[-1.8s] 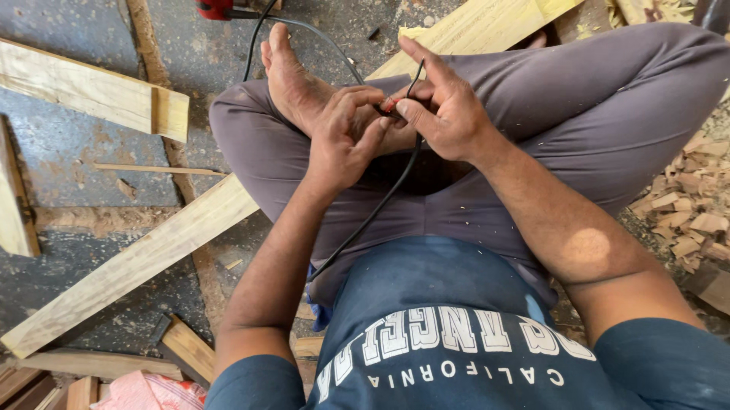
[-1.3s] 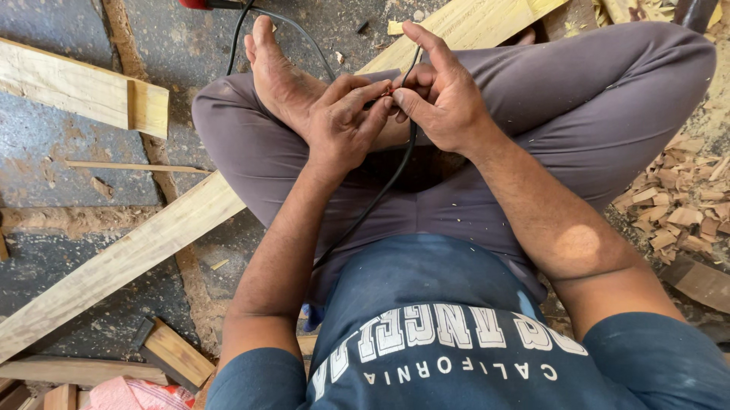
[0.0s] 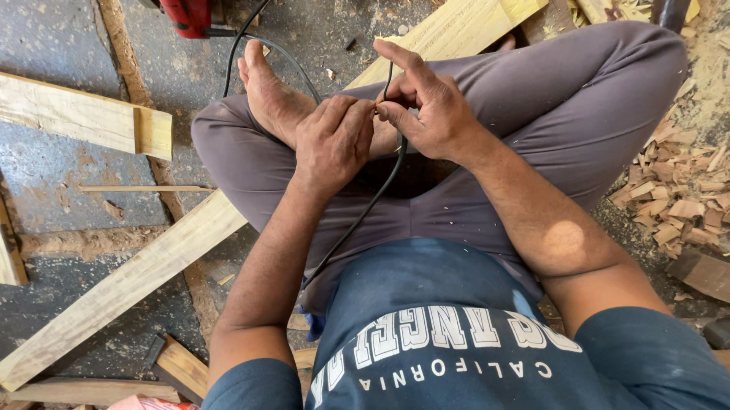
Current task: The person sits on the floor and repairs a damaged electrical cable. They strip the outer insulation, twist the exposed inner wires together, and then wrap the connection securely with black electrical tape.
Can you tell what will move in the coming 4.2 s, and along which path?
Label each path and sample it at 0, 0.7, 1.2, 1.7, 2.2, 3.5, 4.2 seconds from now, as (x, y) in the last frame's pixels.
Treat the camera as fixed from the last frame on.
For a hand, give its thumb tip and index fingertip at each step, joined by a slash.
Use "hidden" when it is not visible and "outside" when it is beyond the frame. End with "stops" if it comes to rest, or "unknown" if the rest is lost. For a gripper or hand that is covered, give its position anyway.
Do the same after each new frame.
black electrical cable: (386, 112) (383, 103) (382, 104) (376, 109) (374, 121) (370, 120) (376, 120)
left hand: (368, 114)/(369, 103) (368, 104)/(365, 93) (367, 103)/(369, 96) (363, 100)/(360, 103) (363, 111)/(362, 112) (359, 122)/(358, 115) (370, 120)/(366, 113)
right hand: (379, 112)/(382, 41) (379, 96)/(375, 88) (378, 97)/(377, 93) (375, 115)/(370, 98) (372, 117)/(375, 109) (376, 117)/(368, 102) (369, 124)/(382, 112)

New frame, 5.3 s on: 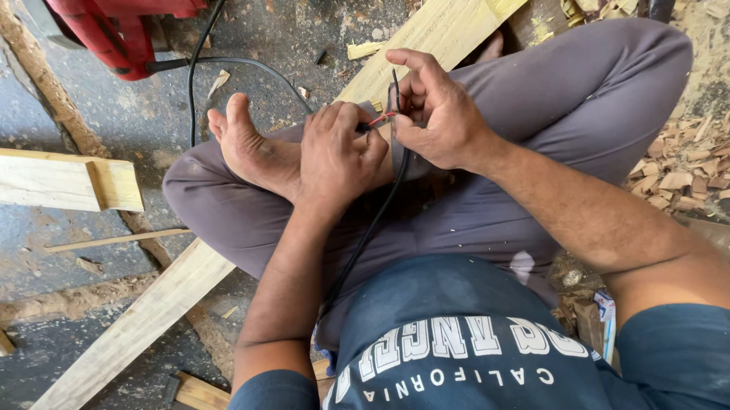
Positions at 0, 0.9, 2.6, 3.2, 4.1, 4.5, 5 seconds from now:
black electrical cable: (390, 116) (386, 117) (398, 104) (378, 84) (375, 92) (366, 89) (356, 89)
roll of black electrical tape: hidden hidden hidden (408, 62) (405, 83) (414, 69) (393, 57)
left hand: (372, 132)/(364, 124) (377, 124)/(372, 120) (378, 115)/(380, 100) (391, 102)/(374, 74) (372, 88)/(365, 85) (349, 88)/(344, 48) (344, 94)/(339, 83)

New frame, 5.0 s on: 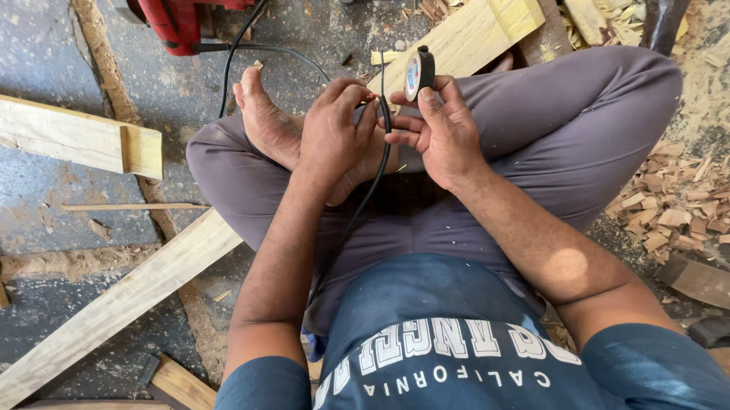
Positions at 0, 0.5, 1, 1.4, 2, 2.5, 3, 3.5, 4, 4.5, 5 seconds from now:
black electrical cable: (381, 100) (388, 90) (380, 80) (378, 80) (350, 96) (345, 91) (342, 85) (340, 90) (348, 92) (358, 103) (356, 111)
roll of black electrical tape: (419, 75) (438, 53) (383, 130) (377, 120) (348, 123) (346, 123) (348, 118) (347, 118) (352, 110) (357, 107) (359, 108)
left hand: (370, 103)/(366, 93) (370, 98)/(365, 92) (371, 89)/(370, 69) (349, 101)/(347, 72) (324, 115)/(325, 76) (321, 114)/(327, 89) (318, 105)/(328, 94) (322, 107)/(330, 89) (328, 102)/(325, 93) (345, 107)/(338, 100) (341, 110)/(330, 110)
right hand: (428, 92)/(416, 83) (447, 77)/(434, 68) (402, 146)/(390, 139) (392, 137)/(386, 130) (358, 136)/(353, 138) (362, 135)/(354, 136) (363, 131)/(356, 129) (358, 128)/(349, 124) (353, 132)/(352, 123) (360, 129)/(353, 114) (363, 136)/(361, 117)

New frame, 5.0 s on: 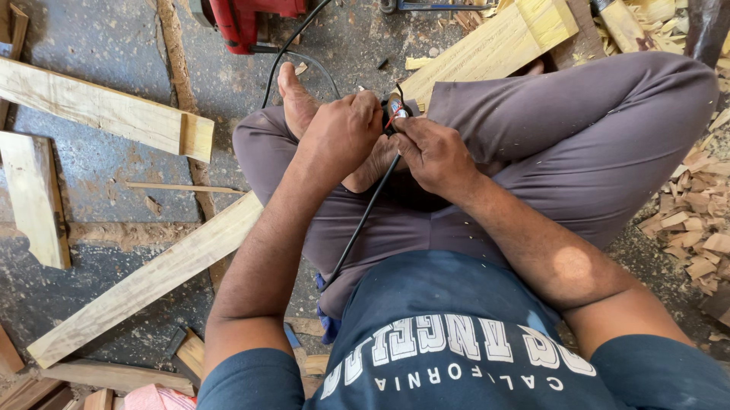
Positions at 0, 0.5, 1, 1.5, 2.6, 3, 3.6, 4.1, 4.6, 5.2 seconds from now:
black electrical cable: (391, 116) (388, 116) (385, 118) (380, 117) (377, 118) (385, 123) (401, 136) (412, 140) (414, 147) (388, 137)
roll of black electrical tape: (394, 113) (387, 120) (388, 124) (382, 127) (380, 130) (387, 137) (413, 155) (409, 163) (394, 132) (382, 128)
left hand: (377, 114)/(367, 114) (367, 114)/(364, 107) (372, 118)/(367, 114) (362, 105)/(353, 106) (353, 102)/(355, 107) (367, 118)/(371, 115) (391, 141)/(387, 138) (398, 156)/(395, 137) (391, 156)/(395, 144) (383, 149)/(372, 144)
right hand: (396, 139)/(395, 122) (393, 141)/(392, 127) (392, 143)/(390, 125) (390, 147)/(389, 129) (390, 147)/(387, 137) (397, 150)/(393, 142) (415, 175)/(416, 169) (414, 195)/(411, 183) (405, 168)/(392, 126) (375, 110)/(376, 86)

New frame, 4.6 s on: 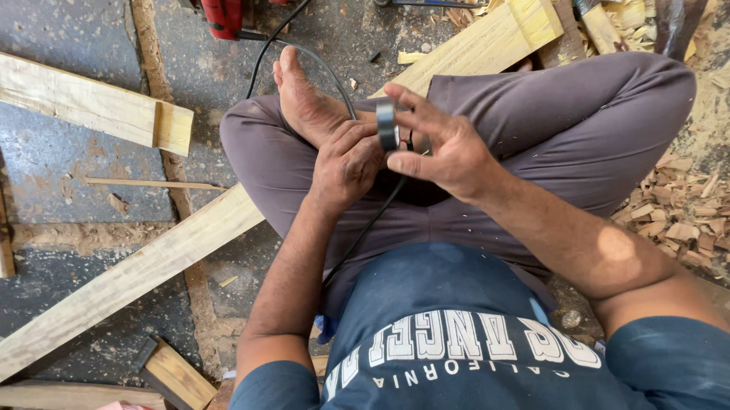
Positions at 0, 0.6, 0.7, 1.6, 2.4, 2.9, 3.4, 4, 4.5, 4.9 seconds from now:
black electrical cable: (405, 142) (380, 132) (378, 133) (368, 102) (373, 101) (407, 124) (385, 137) (377, 101) (399, 105) (401, 125)
roll of black electrical tape: (388, 125) (372, 123) (368, 114) (368, 116) (388, 125) (405, 95) (367, 130) (385, 115) (410, 117) (402, 89)
left hand: (382, 151)/(387, 139) (374, 144)/(364, 138) (370, 141)/(363, 128) (348, 117)/(345, 111) (361, 104)/(357, 113) (387, 131)/(390, 125) (362, 134)/(358, 129) (359, 94)/(353, 95) (386, 100)/(378, 100) (383, 134)/(390, 121)
right hand: (399, 162)/(386, 120) (366, 104)/(366, 81) (360, 105)/(359, 94) (384, 114)/(388, 88) (387, 145)/(400, 136) (422, 149)/(401, 85) (379, 91)/(386, 139) (378, 120)/(386, 102) (413, 119)/(408, 105) (389, 70)/(379, 56)

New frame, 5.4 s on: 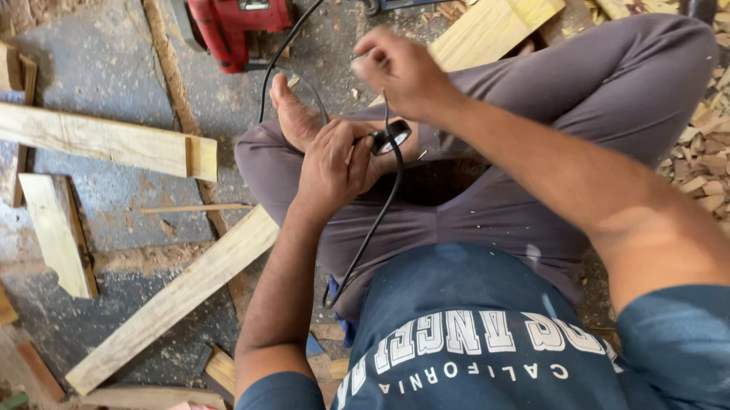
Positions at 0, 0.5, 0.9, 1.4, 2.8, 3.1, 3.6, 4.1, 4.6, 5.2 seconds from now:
black electrical cable: (386, 137) (374, 124) (380, 99) (384, 97) (394, 156) (393, 151) (368, 151) (385, 145) (387, 113) (404, 125)
roll of black electrical tape: (391, 137) (381, 154) (371, 94) (371, 116) (391, 145) (388, 102) (374, 140) (388, 135) (386, 145) (412, 131)
left hand: (370, 138)/(367, 136) (364, 128)/(362, 130) (371, 99)/(371, 103) (373, 103)/(367, 103) (386, 148)/(402, 139) (380, 152)/(384, 129) (362, 155)/(355, 135) (370, 127)/(370, 124) (384, 115)/(385, 114) (400, 128)/(409, 114)
right hand: (356, 76)/(360, 68) (390, 150)/(377, 128) (370, 130)/(372, 111) (380, 116)/(378, 110) (381, 135)/(395, 111) (381, 100)/(393, 103) (363, 130)/(352, 140) (391, 139)/(391, 138) (393, 153)/(366, 138) (434, 118)/(407, 111)

